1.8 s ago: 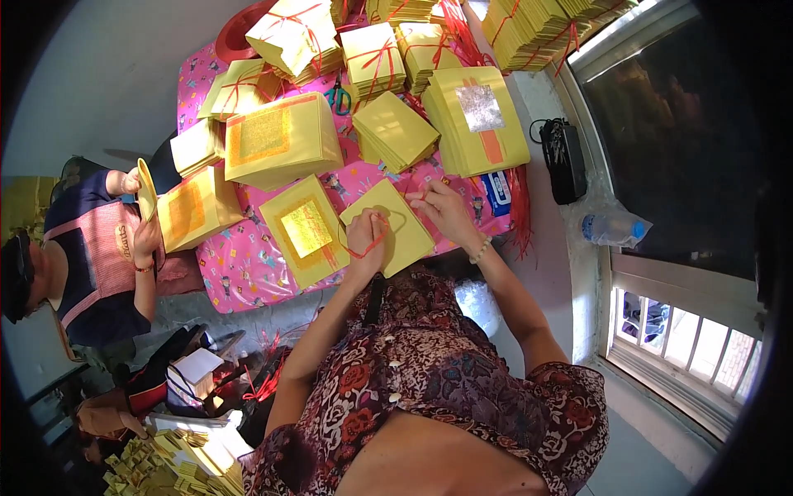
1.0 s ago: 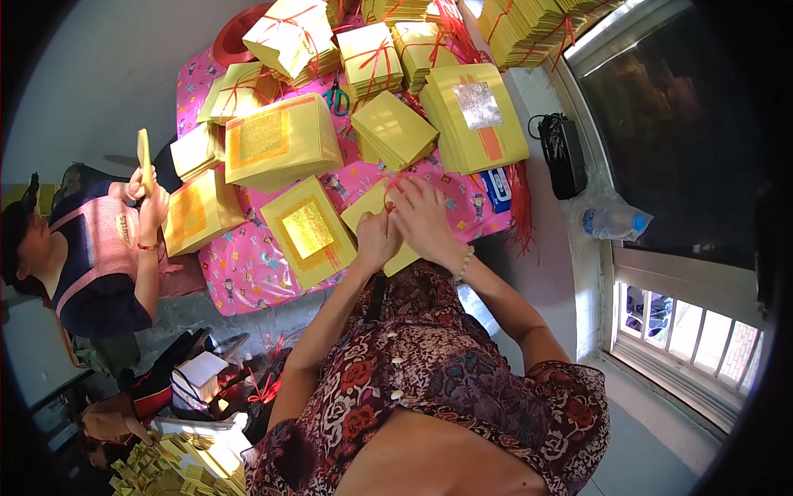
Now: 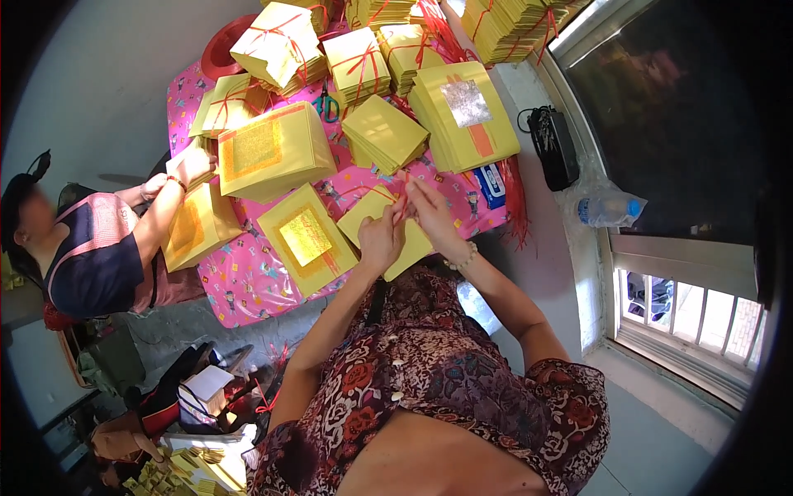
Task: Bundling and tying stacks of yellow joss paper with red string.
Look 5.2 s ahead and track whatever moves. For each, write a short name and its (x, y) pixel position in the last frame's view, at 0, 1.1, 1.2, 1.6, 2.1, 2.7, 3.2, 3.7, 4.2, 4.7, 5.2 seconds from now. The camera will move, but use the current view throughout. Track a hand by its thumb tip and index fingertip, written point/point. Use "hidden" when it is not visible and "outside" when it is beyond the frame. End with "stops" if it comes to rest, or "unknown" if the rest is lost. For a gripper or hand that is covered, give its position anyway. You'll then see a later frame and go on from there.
stack of folded yellow joss paper: (387, 232) (384, 229) (384, 230) (385, 232) (385, 232) (385, 232) (385, 232) (383, 233) (381, 237) (396, 202) (394, 214)
red string: (396, 205) (389, 218) (387, 219) (385, 224) (384, 228) (385, 225) (385, 228) (381, 231) (380, 236) (395, 202) (393, 212)
left hand: (401, 221)/(396, 216) (380, 226)/(383, 216) (377, 229)/(380, 221) (370, 230)/(368, 226) (371, 228)/(367, 225) (371, 223)/(366, 221) (360, 207)/(356, 213) (356, 186)/(361, 193) (360, 195)/(359, 203) (333, 188)/(345, 180) (348, 204)/(356, 203)
right hand: (405, 191)/(395, 183) (405, 198)/(411, 202) (408, 200)/(413, 203) (420, 227)/(421, 228) (423, 268)/(421, 275) (426, 272)/(420, 280) (414, 268)/(415, 280) (413, 262)/(410, 272) (410, 262)/(405, 261) (440, 198)/(440, 198) (444, 215)/(441, 209)

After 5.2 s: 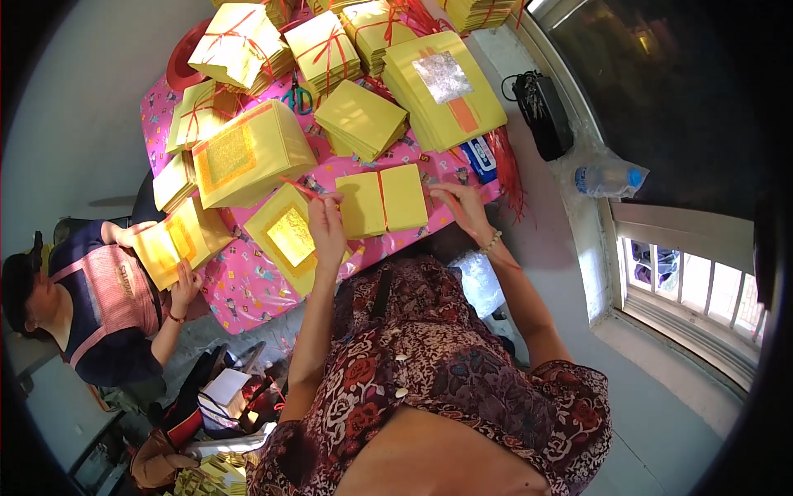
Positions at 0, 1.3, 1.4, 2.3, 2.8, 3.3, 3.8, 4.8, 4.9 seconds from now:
red string: (382, 198) (415, 196) (418, 197) (414, 198) (409, 196) (406, 198) (420, 191) (416, 200) (416, 202)
left hand: (333, 198)/(342, 195) (418, 198)/(413, 197) (419, 200)/(416, 194) (408, 204)/(417, 196) (401, 199)/(410, 195) (402, 196)/(409, 195) (416, 186)/(416, 186) (413, 196)/(411, 196) (410, 201)/(408, 199)
right hand: (435, 195)/(432, 189) (428, 199)/(429, 197) (430, 194)/(429, 193) (438, 195)/(446, 195) (433, 193)/(435, 199) (434, 193)/(436, 199) (436, 202)/(436, 196) (427, 221)/(426, 222) (436, 215)/(435, 216)

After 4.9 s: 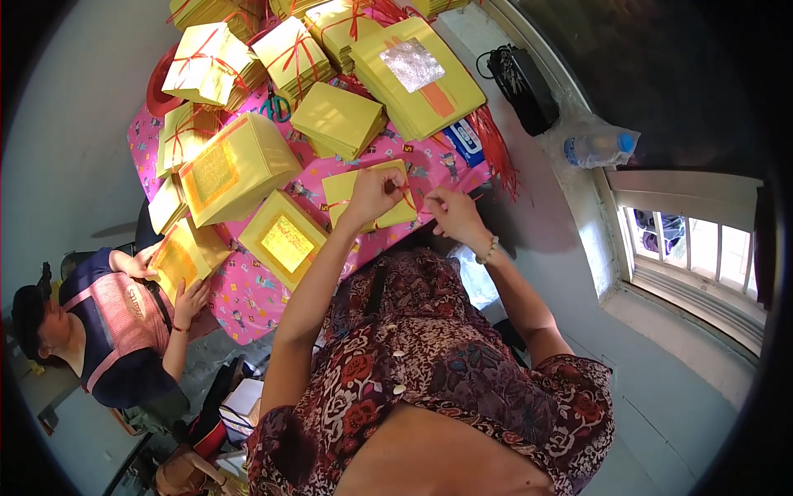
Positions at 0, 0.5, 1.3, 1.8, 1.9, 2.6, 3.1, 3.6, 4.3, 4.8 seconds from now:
stack of folded yellow joss paper: (369, 196) (369, 196) (369, 196) (350, 195) (351, 193) (352, 196) (375, 206) (375, 211) stops
red string: (406, 192) (401, 184) (392, 187) (370, 184) (371, 182) (358, 192) (378, 204) (379, 209) stops
left hand: (401, 192)/(399, 190) (402, 186)/(405, 178) (384, 193)/(386, 189) (363, 191)/(360, 189) (363, 190)/(360, 188) (335, 203)/(317, 183) (326, 195)/(344, 197) (354, 200)/(332, 196) (357, 205)/(340, 200) (352, 197)/(333, 192)
right hand: (428, 203)/(428, 204) (407, 184)/(404, 178) (417, 183)/(422, 177) (446, 172)/(443, 164) (421, 171)/(419, 161) (396, 174)/(396, 166) (408, 175)/(403, 188) (389, 187)/(400, 167) (391, 197)/(403, 182) (391, 183)/(400, 174)

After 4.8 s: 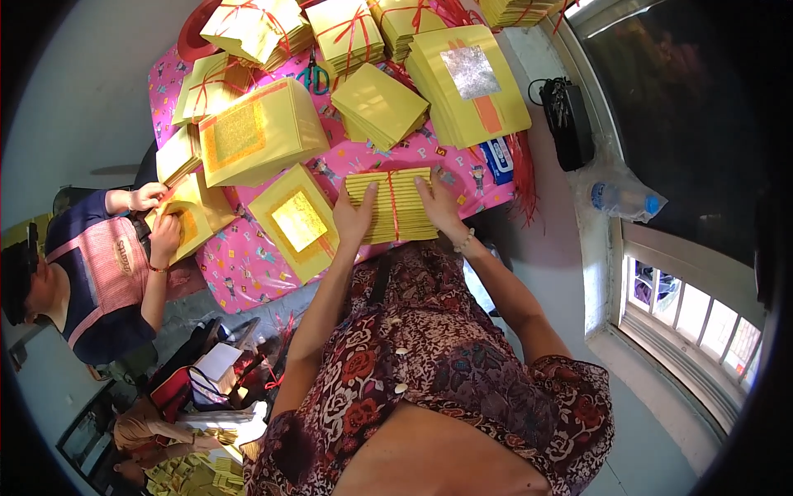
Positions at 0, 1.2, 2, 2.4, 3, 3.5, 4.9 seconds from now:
left hand: (375, 186)/(355, 176) (376, 200)/(365, 189) (371, 192)/(362, 190) (374, 194)/(359, 188) (371, 201)/(363, 193) (346, 171)/(343, 177) (335, 181)/(355, 180)
right hand: (416, 181)/(424, 173) (419, 195)/(422, 186) (417, 195)/(423, 180) (414, 198)/(419, 183) (418, 208)/(424, 191) (423, 180)/(427, 170) (429, 176)/(427, 170)

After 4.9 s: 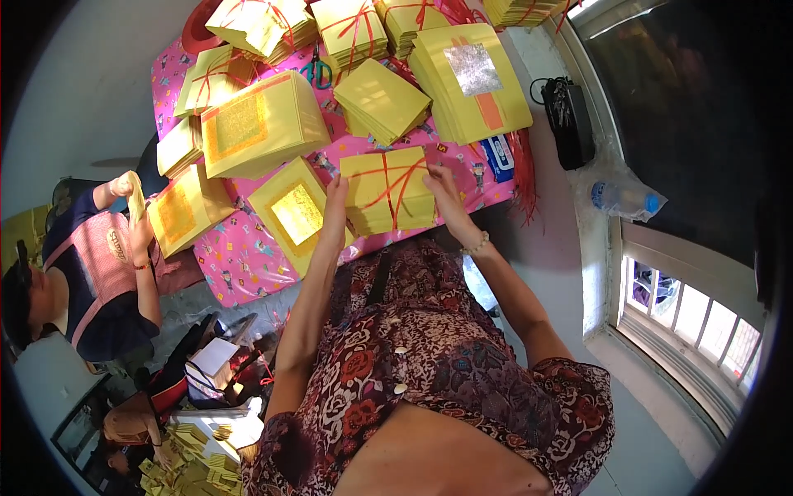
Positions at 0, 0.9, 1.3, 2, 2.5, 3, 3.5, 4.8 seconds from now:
left hand: (336, 175)/(355, 175) (372, 192)/(355, 173) (366, 175)/(358, 174) (375, 178)/(361, 174) (361, 180)/(350, 181) (350, 185)/(353, 187) (354, 184)/(355, 189) (355, 191)/(361, 190)
right hand: (430, 173)/(428, 167) (428, 187)/(445, 166) (428, 164)/(427, 165) (432, 168)/(428, 170) (437, 161)/(440, 153) (439, 175)/(437, 167) stops

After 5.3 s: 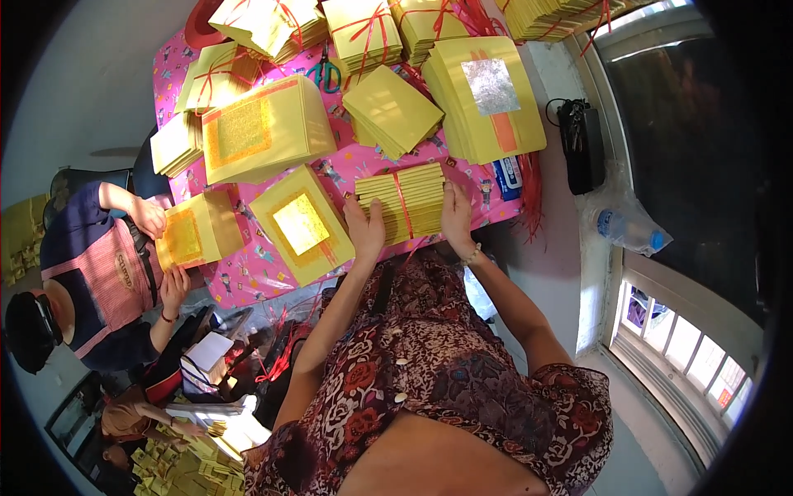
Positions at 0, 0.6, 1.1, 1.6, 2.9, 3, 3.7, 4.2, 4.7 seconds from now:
left hand: (375, 200)/(359, 192) (378, 199)/(364, 196) (373, 197)/(351, 192) (372, 191)/(354, 183) (382, 196)/(363, 189) (382, 198)/(362, 190) (371, 189)/(359, 186) (367, 186)/(346, 180) (372, 189)/(347, 185)
right hand: (450, 184)/(443, 181) (448, 184)/(440, 179) (446, 187)/(441, 181) (446, 183)/(437, 176) (433, 179)/(426, 182) (432, 180)/(425, 182) (425, 183)/(430, 164) (428, 172)/(432, 162) (425, 177)/(433, 170)

